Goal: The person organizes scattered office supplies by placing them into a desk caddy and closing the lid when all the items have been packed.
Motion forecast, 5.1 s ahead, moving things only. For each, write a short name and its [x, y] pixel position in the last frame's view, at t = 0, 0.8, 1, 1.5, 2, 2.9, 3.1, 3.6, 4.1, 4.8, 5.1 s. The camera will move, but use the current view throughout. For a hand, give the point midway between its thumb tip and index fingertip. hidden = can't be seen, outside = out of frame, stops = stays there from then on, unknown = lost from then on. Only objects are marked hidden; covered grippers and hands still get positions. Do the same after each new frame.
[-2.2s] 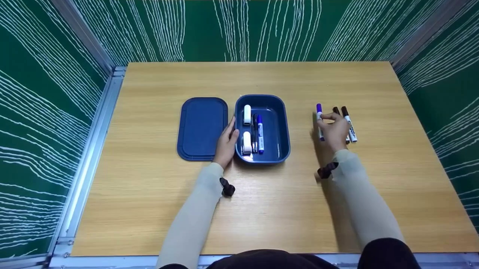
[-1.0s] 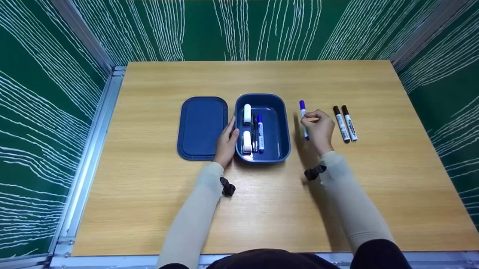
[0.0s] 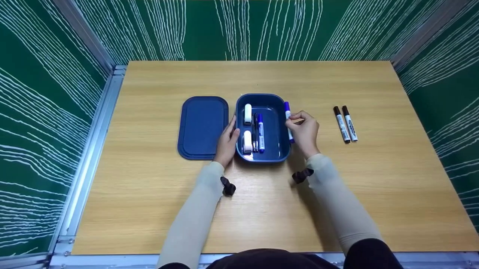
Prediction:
white marker with blue cap: [289, 123] [281, 122] [278, 123] [272, 125] [269, 127] [265, 131] stops
right hand: [298, 119] [290, 120] [287, 120] [280, 123] [278, 125] [275, 129] [275, 130] [275, 129] [273, 128] stops

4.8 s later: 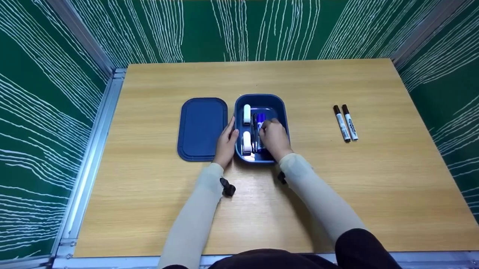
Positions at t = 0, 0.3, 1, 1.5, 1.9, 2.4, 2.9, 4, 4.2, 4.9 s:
white marker with black cap and black end: [341, 124] [341, 124] [341, 124] [341, 124] [341, 123] [341, 123] [339, 123] [337, 124] [336, 124] [329, 121]
right hand: [272, 128] [271, 126] [292, 110] [345, 111] [350, 119] [351, 121] [350, 122] [347, 121] [345, 121] [337, 119]

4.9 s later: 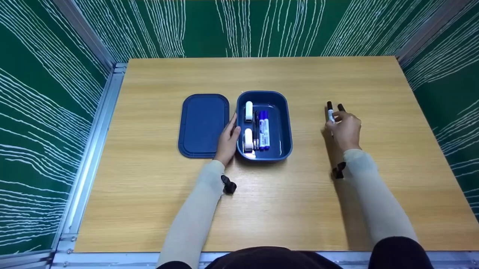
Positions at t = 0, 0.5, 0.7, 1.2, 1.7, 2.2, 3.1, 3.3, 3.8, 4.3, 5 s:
white marker with black cap and black end: [332, 120] [327, 119] [325, 118] [319, 118] [307, 116] [296, 115] [281, 118] [279, 119] [275, 121] [273, 124] [272, 127]
right hand: [340, 117] [336, 115] [334, 114] [328, 114] [318, 114] [307, 113] [291, 115] [288, 116] [284, 120] [282, 123] [281, 127]

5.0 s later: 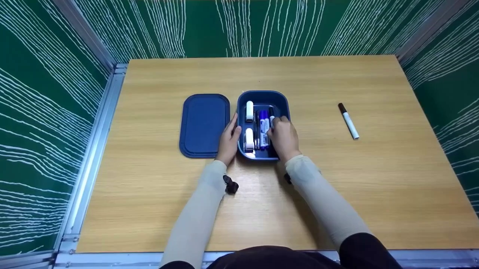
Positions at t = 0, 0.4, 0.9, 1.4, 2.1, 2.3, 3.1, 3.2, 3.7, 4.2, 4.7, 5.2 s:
right hand: [282, 126] [281, 127] [280, 128] [280, 128] [281, 128] [281, 128] [316, 101] [332, 99] [362, 112] [358, 112] [357, 114] [355, 115]

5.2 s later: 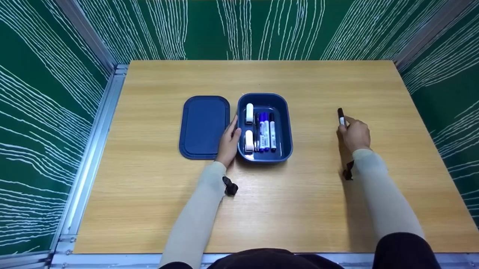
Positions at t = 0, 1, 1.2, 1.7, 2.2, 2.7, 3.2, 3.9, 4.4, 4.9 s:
white marker with black cap and white end: [343, 126] [330, 120] [328, 117] [320, 117] [312, 118] [306, 118] [296, 120] [285, 123] [278, 123] [277, 128]
right hand: [353, 119] [339, 113] [337, 111] [329, 111] [321, 113] [314, 113] [305, 115] [293, 117] [286, 117] [286, 123]

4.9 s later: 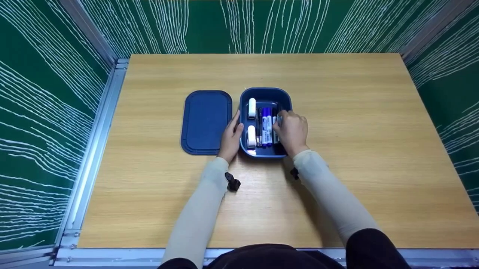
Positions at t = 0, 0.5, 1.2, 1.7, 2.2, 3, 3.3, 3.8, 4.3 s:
right hand: [289, 118] [290, 122] [289, 124] [288, 118] [297, 90] [295, 93] [295, 93] [295, 93] [279, 72]

